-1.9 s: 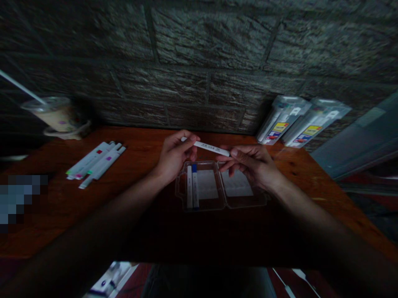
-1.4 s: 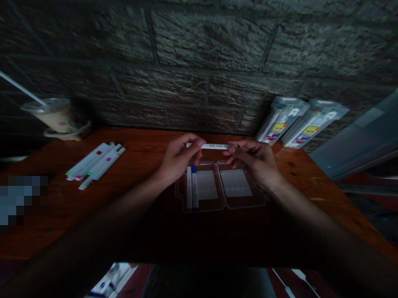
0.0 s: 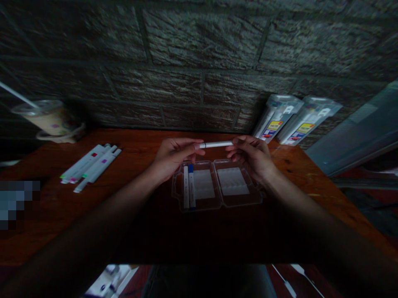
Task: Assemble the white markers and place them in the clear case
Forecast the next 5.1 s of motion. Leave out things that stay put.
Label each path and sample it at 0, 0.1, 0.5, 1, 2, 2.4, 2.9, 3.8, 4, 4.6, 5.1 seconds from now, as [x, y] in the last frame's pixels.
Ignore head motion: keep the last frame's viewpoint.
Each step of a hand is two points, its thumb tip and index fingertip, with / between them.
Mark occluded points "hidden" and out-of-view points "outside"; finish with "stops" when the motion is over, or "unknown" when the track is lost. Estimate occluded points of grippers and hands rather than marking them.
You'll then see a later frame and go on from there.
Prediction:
white marker: [215, 145] [216, 145] [216, 153] [216, 157] [215, 158] [213, 151] [207, 145] [209, 144] [212, 142] [218, 142] [220, 143]
left hand: [202, 146]/[204, 142] [202, 147]/[204, 143] [207, 153]/[207, 150] [212, 160]/[209, 158] [214, 162]/[212, 160] [206, 150]/[207, 148] [199, 143]/[199, 143] [198, 139]/[201, 141] [197, 138]/[200, 140] [202, 148]/[207, 136] [204, 150]/[208, 138]
right hand: [232, 139]/[232, 143] [230, 142]/[230, 144] [216, 156]/[218, 154] [214, 163]/[213, 161] [214, 163]/[217, 159] [219, 153]/[218, 150] [225, 147]/[219, 143] [227, 142]/[224, 145] [231, 139]/[229, 144] [235, 139]/[235, 142] [235, 139]/[236, 142]

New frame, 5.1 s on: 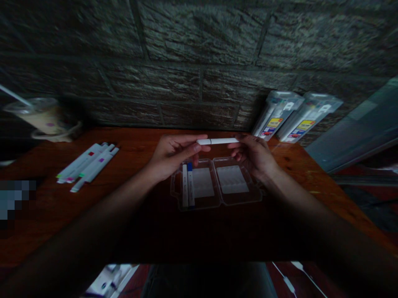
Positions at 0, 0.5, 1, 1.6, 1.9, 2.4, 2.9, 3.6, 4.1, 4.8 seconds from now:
white marker: [220, 141] [217, 142] [215, 143] [216, 149] [217, 156] [218, 159] [216, 156] [209, 148] [204, 144] [204, 141]
left hand: [203, 147]/[207, 136] [201, 141]/[204, 140] [201, 145]/[202, 142] [205, 150]/[204, 147] [210, 158]/[208, 155] [212, 159]/[214, 159] [213, 158]/[212, 155] [199, 141]/[199, 142] [193, 135]/[194, 138] [188, 129]/[193, 134]
right hand: [235, 136]/[235, 139] [235, 136]/[236, 140] [233, 136]/[234, 143] [219, 151]/[222, 149] [213, 162]/[215, 158] [211, 165]/[214, 162] [212, 162]/[215, 157] [219, 150]/[220, 148] [220, 152]/[217, 143] [226, 143]/[218, 141]

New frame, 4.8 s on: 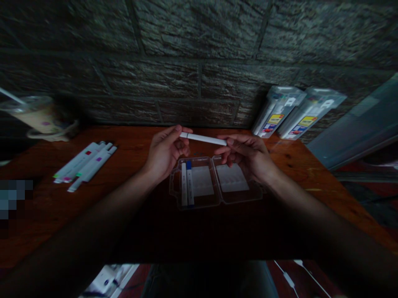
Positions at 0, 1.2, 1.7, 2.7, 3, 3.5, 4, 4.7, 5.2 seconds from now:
white marker: [203, 138] [217, 137] [215, 143] [217, 154] [218, 155] [212, 147] [204, 141] [203, 139] [211, 137]
left hand: [186, 126]/[191, 131] [197, 135]/[206, 132] [203, 143]/[205, 140] [212, 155]/[212, 152] [213, 157]/[214, 154] [205, 146]/[203, 144] [195, 135]/[194, 138] [186, 132]/[192, 134] [193, 133]/[200, 133]
right hand: [225, 140]/[217, 138] [237, 132]/[236, 135] [230, 136]/[230, 142] [213, 159]/[214, 155] [212, 160]/[213, 156] [215, 151]/[215, 149] [220, 144]/[216, 141] [226, 139]/[218, 137] [233, 131]/[229, 134]

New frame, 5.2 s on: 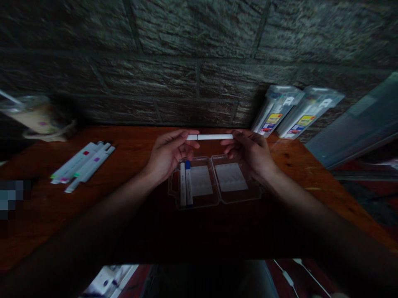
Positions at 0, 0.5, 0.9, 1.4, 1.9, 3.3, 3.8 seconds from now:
white marker: [210, 137] [216, 137] [214, 139] [215, 141] [212, 142] [215, 158] [214, 154]
left hand: [191, 133]/[199, 133] [199, 140]/[205, 131] [197, 138]/[202, 137] [203, 145]/[205, 138] [203, 145]/[203, 143] [212, 161]/[213, 158] [211, 156]/[210, 154]
right hand: [232, 130]/[228, 133] [233, 134]/[232, 135] [234, 134]/[233, 135] [232, 132]/[231, 137] [230, 134]/[229, 140] [210, 159]/[216, 163] [209, 161]/[210, 157]

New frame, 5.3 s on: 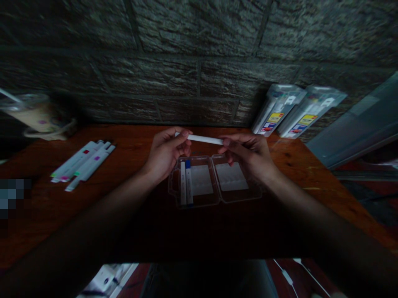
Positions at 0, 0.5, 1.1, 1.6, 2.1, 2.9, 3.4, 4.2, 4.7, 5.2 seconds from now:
white marker: [201, 139] [203, 138] [208, 138] [212, 137] [213, 139] [212, 156] [213, 159] [213, 153] [211, 147] [203, 140]
left hand: [190, 134]/[192, 135] [185, 127]/[191, 134] [190, 128]/[197, 132] [192, 134]/[204, 132] [193, 134]/[205, 132] [208, 156]/[213, 151] [211, 159]/[215, 155] [209, 152]/[208, 150] [207, 149]/[208, 145] [197, 139]/[198, 137]
right hand: [223, 141]/[219, 138] [226, 139]/[220, 136] [231, 133]/[230, 138] [234, 133]/[232, 136] [228, 135]/[228, 139] [212, 158]/[214, 155] [210, 160]/[215, 161] [211, 155]/[213, 154] [214, 148]/[215, 148] [223, 139]/[221, 142]

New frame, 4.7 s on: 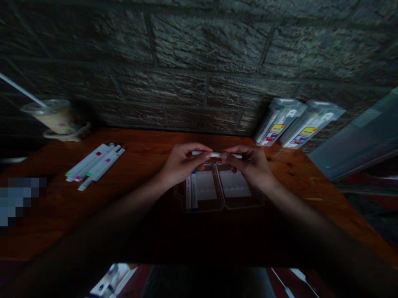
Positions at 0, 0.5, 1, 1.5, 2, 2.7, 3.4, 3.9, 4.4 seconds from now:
white marker: [216, 155] [209, 147] [211, 147] [216, 142] [220, 144] [218, 159] [219, 162] [216, 157] [209, 148]
left hand: [213, 156]/[214, 153] [204, 146]/[204, 145] [198, 142]/[203, 143] [198, 140]/[205, 138] [205, 143]/[211, 138] [211, 155]/[210, 153] [216, 163]/[217, 161] [213, 155]/[212, 155] [200, 141]/[201, 143]
right hand: [220, 156]/[220, 155] [228, 148]/[226, 150] [231, 146]/[226, 146] [236, 139]/[236, 143] [235, 139]/[238, 145] [218, 161]/[218, 161] [215, 166]/[215, 162] [219, 158]/[221, 157] [229, 149]/[228, 152]

